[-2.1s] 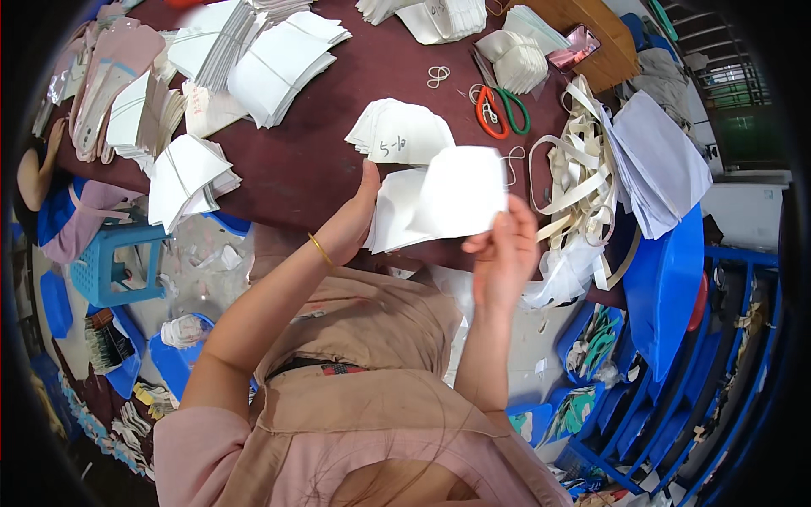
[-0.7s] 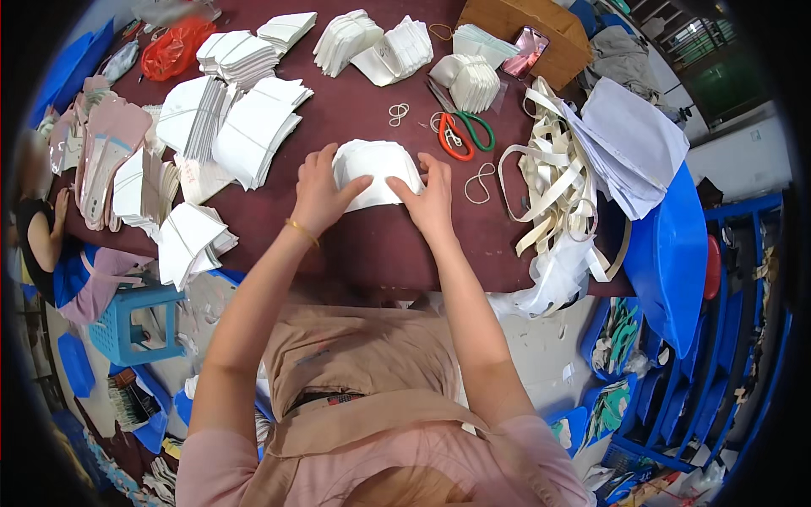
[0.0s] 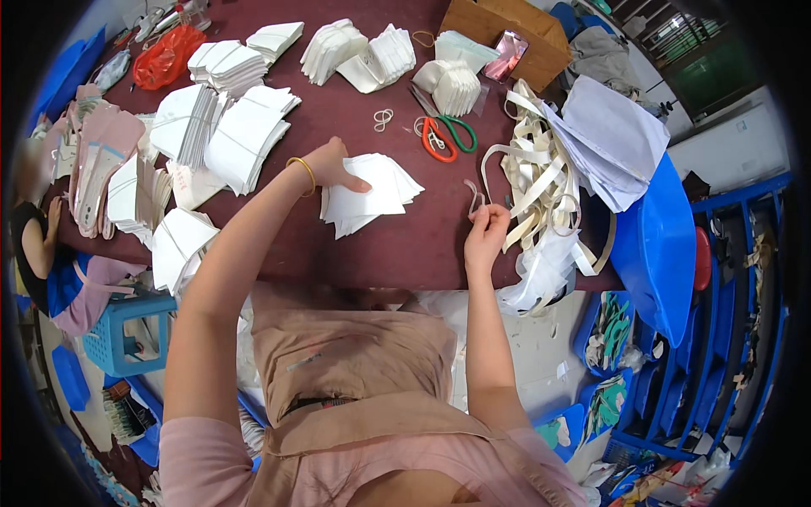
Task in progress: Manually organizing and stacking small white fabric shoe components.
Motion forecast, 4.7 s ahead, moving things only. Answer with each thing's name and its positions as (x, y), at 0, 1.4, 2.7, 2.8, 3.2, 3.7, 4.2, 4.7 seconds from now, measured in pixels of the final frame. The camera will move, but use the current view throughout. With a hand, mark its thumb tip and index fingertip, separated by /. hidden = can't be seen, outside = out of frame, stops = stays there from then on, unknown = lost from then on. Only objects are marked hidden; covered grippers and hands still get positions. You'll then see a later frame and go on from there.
stack of white fabric pieces: (371, 191) (417, 271) (382, 205) (357, 131) (294, 82) stops
stack of green-edged white fabric pieces: (464, 49) (464, 49) (464, 49) (464, 49) (464, 49) (464, 49) (469, 50) (442, 12)
white rubber band: (475, 199) hidden (376, 194) (359, 115) hidden hidden hidden hidden
left hand: (364, 191)/(340, 153) (401, 267)/(406, 231) (370, 196)/(360, 179) (344, 116)/(337, 111) (365, 99)/(332, 49) (417, 85)/(402, 38) (481, 71)/(455, 35) (427, 5)/(418, 8)
right hand: (481, 207)/(482, 207) (481, 256)/(440, 205) (437, 241)/(449, 216) (454, 219)/(469, 199) (425, 199)/(434, 183) (424, 200)/(431, 188) stops

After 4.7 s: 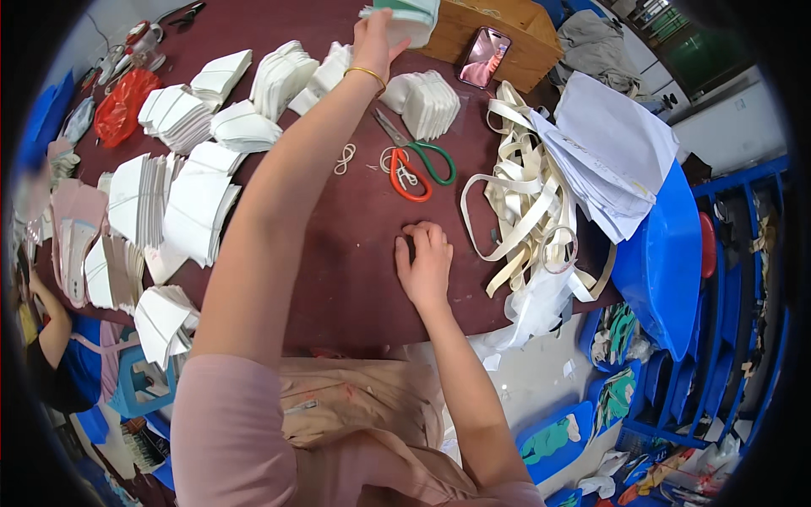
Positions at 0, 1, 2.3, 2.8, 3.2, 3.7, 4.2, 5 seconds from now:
stack of white fabric pieces: (246, 127) (246, 127) (246, 127) (235, 130) (233, 33) (218, 73) stops
stack of green-edged white fabric pieces: (405, 18) (349, 280) (325, 255) (327, 198) (327, 198) (327, 198) (329, 208) (317, 166)
thin stack of white fabric pieces: hidden hidden hidden hidden hidden hidden (357, 257) (329, 293)
white rubber band: hidden (351, 266) (382, 193) (392, 161) (399, 164) (395, 164) (387, 180) (385, 181)
crumpled translucent plastic film: (539, 304) (539, 304) (539, 304) (539, 304) (539, 304) (539, 304) (539, 304) (479, 342)
thin white tape roll: (558, 251) (558, 251) (558, 251) hidden hidden hidden hidden (524, 296)
left hand: (385, 12)/(379, 15) (346, 308)/(346, 228) (330, 297)/(311, 237) (267, 138)/(265, 110) (231, 40)/(223, 33) (297, 99)/(286, 94) (357, 276)/(338, 215) (374, 321)/(347, 251)
right hand: (401, 242)/(407, 231) (371, 277)/(381, 244) (380, 194)/(386, 192) (393, 177)/(399, 180) (398, 179)/(403, 183) (392, 177)/(399, 180) (397, 200)/(399, 193) (500, 287)/(500, 281)

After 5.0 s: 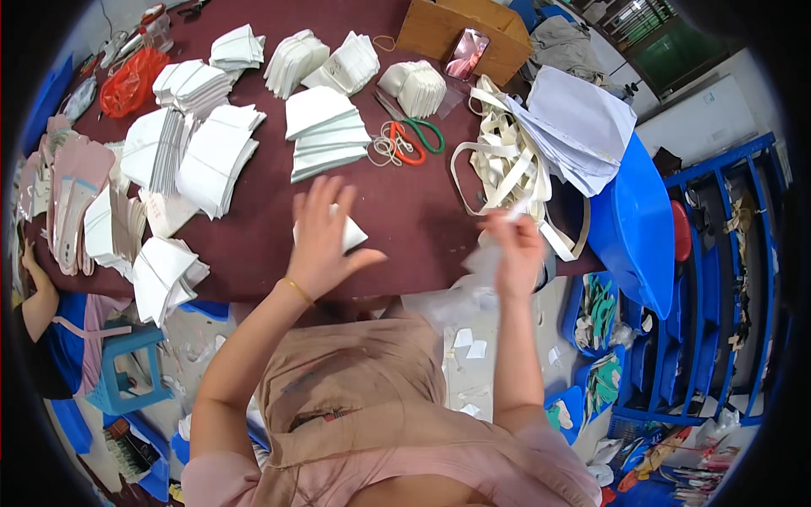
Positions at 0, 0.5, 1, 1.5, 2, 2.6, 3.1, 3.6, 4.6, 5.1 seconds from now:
thin stack of white fabric pieces: (340, 233) (327, 237) (327, 237) (340, 234) (368, 295) (349, 353) (351, 369) (370, 361) (376, 256) (386, 272)
crumpled translucent plastic film: (479, 276) (313, 338) hidden hidden hidden hidden hidden hidden hidden hidden
thin white tape roll: (517, 215) (410, 305) (455, 301) (427, 303) (428, 264) (393, 352) (392, 364) (405, 352) (406, 367) (438, 275)
left hand: (379, 265)/(357, 195) (286, 337)/(282, 331) (307, 264)/(303, 250) (339, 232)/(323, 200) (377, 299)/(380, 274) (341, 325)/(353, 326) (345, 351)/(350, 349) (367, 328)/(371, 327) (376, 222)/(359, 226) (381, 256)/(384, 240)
right hand: (494, 222)/(493, 219) (367, 339)/(374, 334) (410, 297)/(391, 268) (389, 283)/(381, 256) (387, 278)/(373, 241) (360, 336)/(354, 332) (364, 358)/(359, 356) (383, 345)/(378, 340) (369, 357)/(369, 358) (391, 244)/(414, 251)

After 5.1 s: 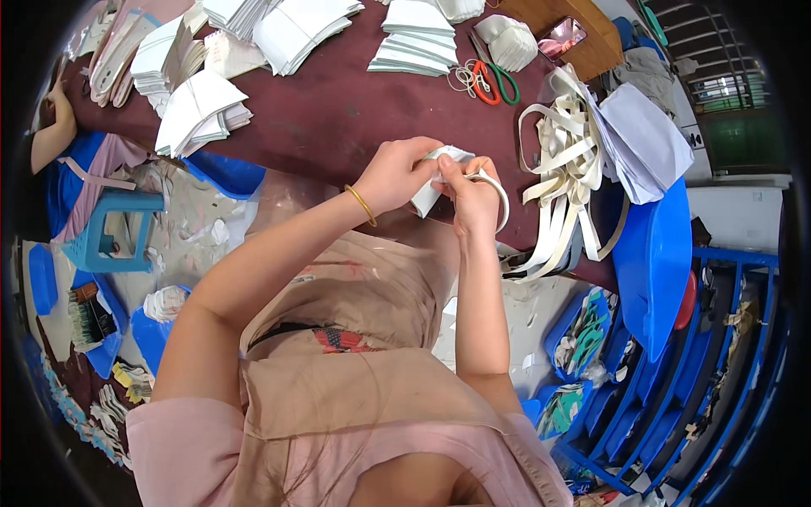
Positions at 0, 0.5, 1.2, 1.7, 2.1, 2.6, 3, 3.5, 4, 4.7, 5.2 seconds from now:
thin stack of white fabric pieces: (437, 177) (426, 181) (431, 183) (455, 138) (449, 150) (444, 171) (433, 166) (416, 164) (420, 178) (420, 192) (413, 181)
thin white tape roll: (488, 200) (474, 201) (496, 204) (478, 205) (481, 202) (483, 205) (472, 202) (469, 191) (503, 212) (503, 297) (510, 284)
clear plastic film strip: hidden hidden hidden hidden hidden hidden hidden hidden (444, 197) (449, 245) (428, 216)
left hand: (435, 164)/(442, 152) (431, 154)/(433, 151) (441, 163)/(444, 157) (443, 131)/(448, 123) (438, 138)/(443, 143) (435, 144)/(447, 155) (432, 166)/(435, 150) (416, 163)/(417, 145) (416, 171)/(417, 154) (417, 185)/(419, 167) (414, 176)/(416, 157)
right hand: (450, 156)/(469, 172) (439, 168)/(454, 176) (453, 169)/(475, 176) (433, 161)/(452, 173) (435, 169)/(455, 176) (443, 186)/(465, 187) (445, 180)/(461, 185) (419, 169)/(442, 169) (450, 200)/(477, 197) (470, 275)/(492, 284) (465, 253)/(480, 257)

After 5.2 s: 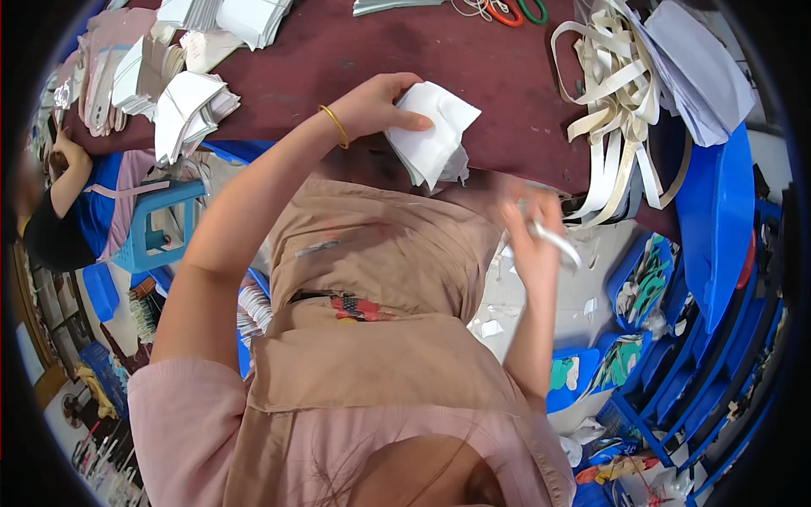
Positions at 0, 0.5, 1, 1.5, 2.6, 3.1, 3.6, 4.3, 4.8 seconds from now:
thin stack of white fabric pieces: (432, 129) (443, 140) (447, 143) (447, 102) (448, 93) (448, 96) stops
thin white tape roll: (555, 243) (528, 222) (530, 293) (507, 186) (494, 162) (496, 144) (489, 155) (479, 171) (552, 171)
clear plastic film strip: (455, 166) (463, 201) (477, 232) (443, 154) (429, 165) (445, 177) (466, 180) (494, 155) (521, 159)
left hand: (431, 124)/(433, 101) (435, 134)/(440, 110) (440, 139)/(446, 109) (451, 101)/(453, 59) (453, 107)/(452, 61) (455, 109)/(455, 65) (454, 105)/(453, 64) (453, 105)/(452, 64) (447, 104)/(451, 64)
right hand: (501, 207)/(520, 210) (475, 190)/(499, 208) (489, 253)/(507, 271) (444, 161)/(473, 176) (435, 140)/(458, 139) (450, 141)/(473, 137) (473, 133)/(484, 136) (518, 129)/(518, 142) (504, 137)/(522, 141)

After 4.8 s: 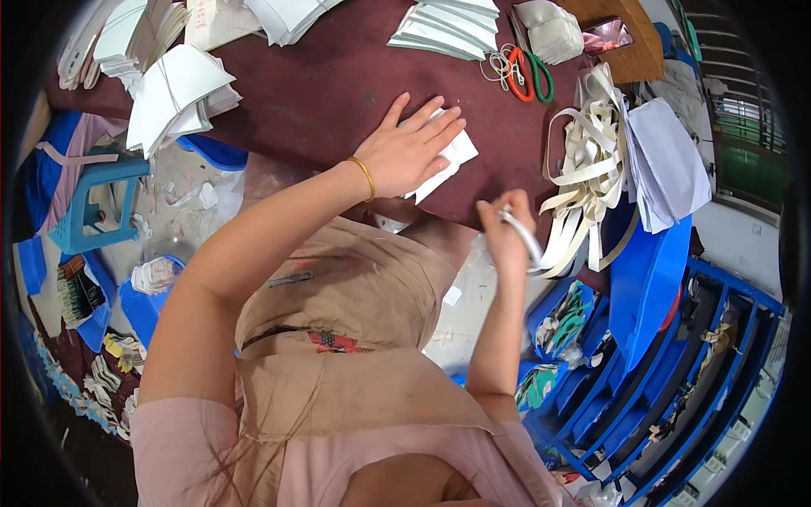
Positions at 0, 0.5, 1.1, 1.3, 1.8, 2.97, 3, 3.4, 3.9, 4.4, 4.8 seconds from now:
thin white tape roll: (522, 237) (474, 223) (482, 217) (482, 216) (484, 218) (496, 175) (495, 176) (511, 153) (509, 180) (518, 167) (510, 157)
clear plastic film strip: (497, 222) (420, 223) (415, 215) (413, 214) (424, 218) (463, 202) (463, 203) (462, 193) (462, 193) (456, 191) (464, 192)
right hand: (485, 199)/(501, 206) (439, 177)/(459, 186) (445, 178)/(462, 184) (446, 176)/(463, 182) (460, 177)/(471, 181) (454, 144)/(472, 139) (453, 143)/(471, 137) (452, 142)/(469, 133) (468, 146)/(493, 148) (475, 131)/(489, 129) (456, 133)/(476, 130)

